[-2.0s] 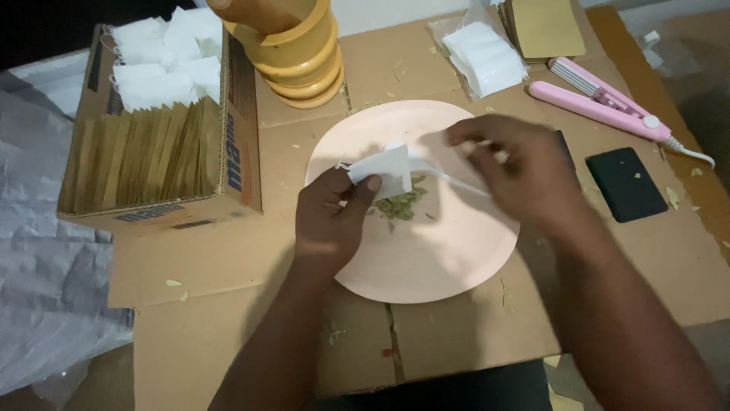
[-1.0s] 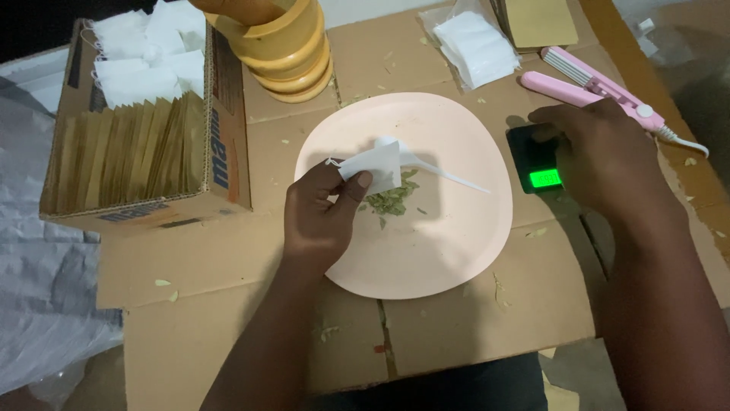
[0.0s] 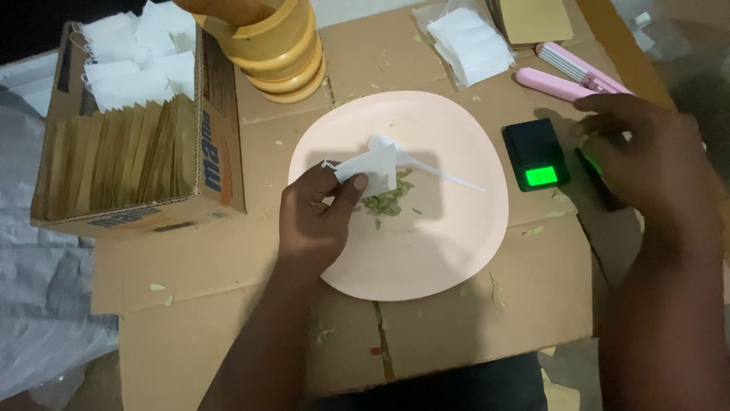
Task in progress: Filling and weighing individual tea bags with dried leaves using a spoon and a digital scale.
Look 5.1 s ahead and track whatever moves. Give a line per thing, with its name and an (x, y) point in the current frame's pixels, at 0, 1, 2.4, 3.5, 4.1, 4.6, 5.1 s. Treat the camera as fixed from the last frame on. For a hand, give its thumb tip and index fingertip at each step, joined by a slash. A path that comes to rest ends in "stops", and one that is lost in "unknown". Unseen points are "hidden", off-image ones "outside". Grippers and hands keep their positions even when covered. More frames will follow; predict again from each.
white tea bag: (371, 171) (371, 173) (546, 109) (537, 134) stops
left hand: (357, 180)/(321, 207) (360, 179)/(333, 208) (378, 192)/(381, 177) stops
right hand: (603, 142)/(581, 104) (568, 168)/(566, 127) (568, 119)/(576, 109) (568, 133)/(569, 121) (596, 108)/(597, 102) stops

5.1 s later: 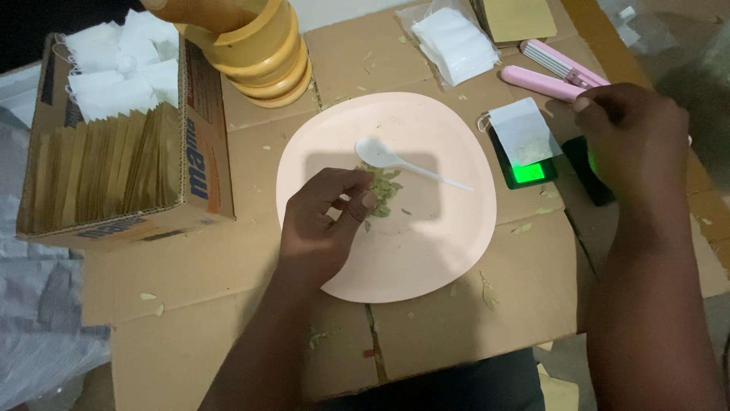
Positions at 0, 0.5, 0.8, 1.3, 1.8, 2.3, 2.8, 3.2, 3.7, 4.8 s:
white tea bag: (524, 131) (524, 131) (524, 131) (524, 131) (524, 131) (524, 131) (519, 131) (523, 125) (359, 153) (314, 159)
white plastic spoon: (415, 169) (415, 169) (415, 169) (415, 169) (415, 169) (415, 169) (415, 169) (415, 169) hidden (400, 141)
left hand: (368, 196)/(371, 182) (370, 195)/(371, 185) (369, 196)/(371, 180) (369, 197)/(372, 181) (369, 196)/(372, 181) (371, 196)/(374, 184) (371, 197)/(374, 184) (366, 193)/(369, 179) (352, 187)/(323, 140) (292, 164)/(293, 160)
right hand: (582, 105)/(582, 99) (580, 104)/(582, 98) (581, 105)/(582, 99) (579, 105)/(582, 101) (580, 106)/(579, 105) (555, 106)/(558, 105) (536, 104)/(532, 94) (542, 91)/(539, 73) (375, 138)/(374, 105) (430, 144)/(420, 136)

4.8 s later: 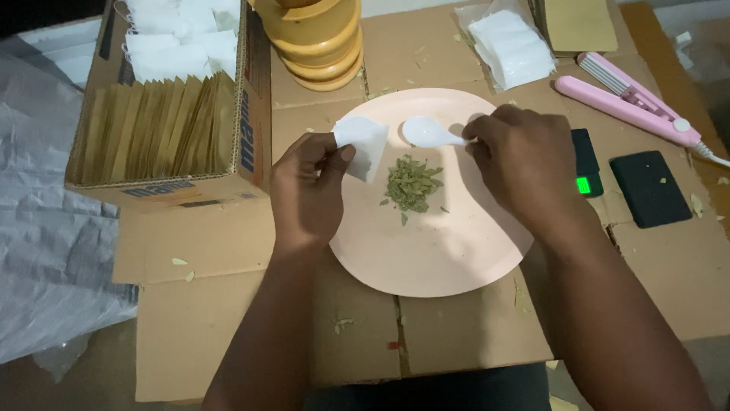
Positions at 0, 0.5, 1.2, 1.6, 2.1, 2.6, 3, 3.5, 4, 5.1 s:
white plastic spoon: (452, 138) (449, 118) (436, 150) (438, 157) (444, 148) (460, 139) (447, 163) (460, 153) (461, 138) (445, 205)
left hand: (342, 148)/(343, 144) (343, 149)/(343, 158) stops
right hand: (479, 145)/(469, 136) (489, 107)/(465, 104) (456, 140)/(447, 139) (451, 157)/(440, 151) (458, 145)/(447, 136) (482, 132)/(469, 130) (469, 159)/(452, 159) (482, 144)/(465, 144) (482, 131)/(476, 127) (465, 203)/(453, 199)

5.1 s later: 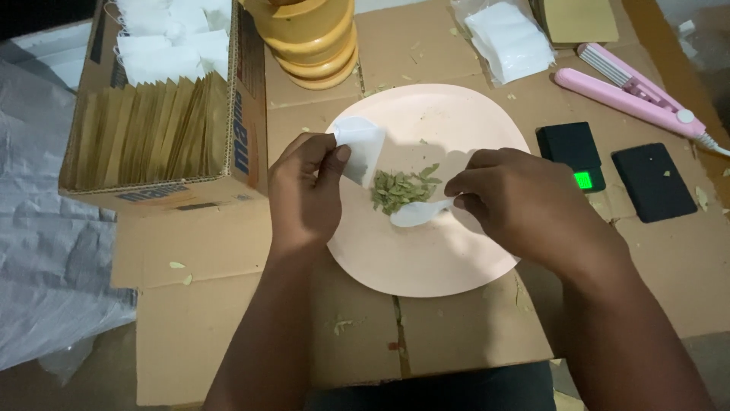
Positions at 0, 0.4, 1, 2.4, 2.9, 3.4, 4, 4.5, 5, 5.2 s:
white tea bag: (359, 150) (359, 149) (359, 149) (373, 161) (393, 174) (391, 166) (376, 146) (407, 159) stops
white plastic spoon: (444, 203) (438, 190) (431, 182) (455, 134) (452, 136) (440, 134) (438, 181) stops
left hand: (341, 151)/(341, 161) (340, 152)/(337, 164) (341, 151)/(338, 165) (351, 161)/(348, 175) (369, 173)/(374, 174) (370, 169)/(373, 169) (360, 151)/(360, 170) (388, 166)/(389, 138) (388, 170)/(375, 186) (394, 173)/(391, 181)
right hand: (464, 200)/(452, 196) (459, 184)/(448, 186) (452, 180)/(443, 175) (485, 138)/(473, 122) (482, 133)/(469, 128) (476, 121)/(460, 127) (444, 163)/(438, 153) (442, 151)/(436, 147) (442, 150)/(443, 153) (442, 151)/(438, 156)

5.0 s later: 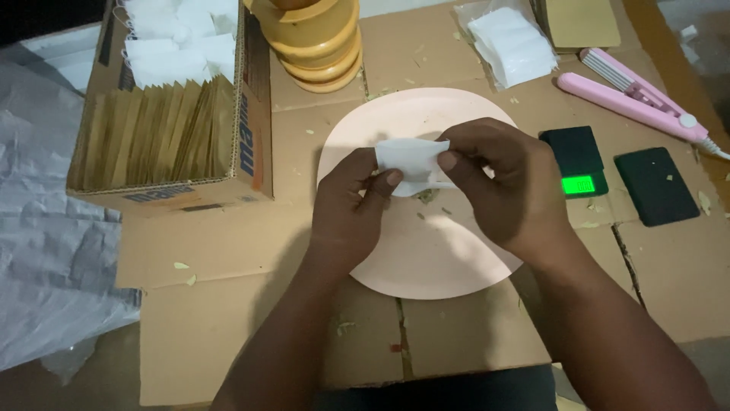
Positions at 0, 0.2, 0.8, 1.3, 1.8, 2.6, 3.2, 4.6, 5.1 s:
left hand: (392, 173)/(378, 189) (397, 175)/(394, 184) (402, 184)/(399, 180) (396, 171)/(390, 173) (389, 164)/(382, 177) (389, 168)/(383, 184) (391, 168)/(380, 188) (390, 168)/(388, 164) (394, 175)/(396, 164)
right hand: (445, 153)/(446, 157) (445, 154)/(441, 159) (436, 161)/(429, 161) (438, 159)/(430, 158) (570, 127)/(552, 113) (615, 134)/(585, 113) (609, 134)/(583, 112) (451, 160)/(442, 135) (440, 169)/(432, 161)

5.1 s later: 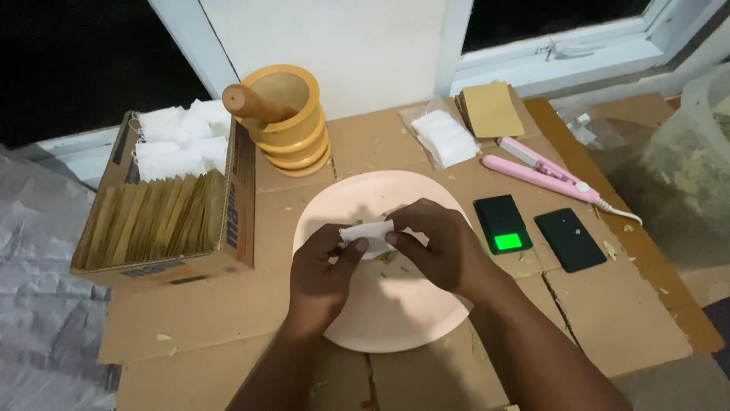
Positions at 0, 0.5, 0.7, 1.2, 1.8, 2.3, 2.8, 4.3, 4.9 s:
white tea bag: (368, 237) (425, 193) (487, 164) (508, 182) (509, 184) (519, 220) (517, 228) (503, 202) (494, 208)
right hand: (389, 233)/(381, 227) (446, 193)/(443, 189) (511, 165)/(510, 160) (531, 178)/(526, 177) (531, 179)/(526, 178) (536, 209)/(535, 214) (535, 214)/(537, 223) (525, 195)/(520, 191) (527, 197)/(522, 187)

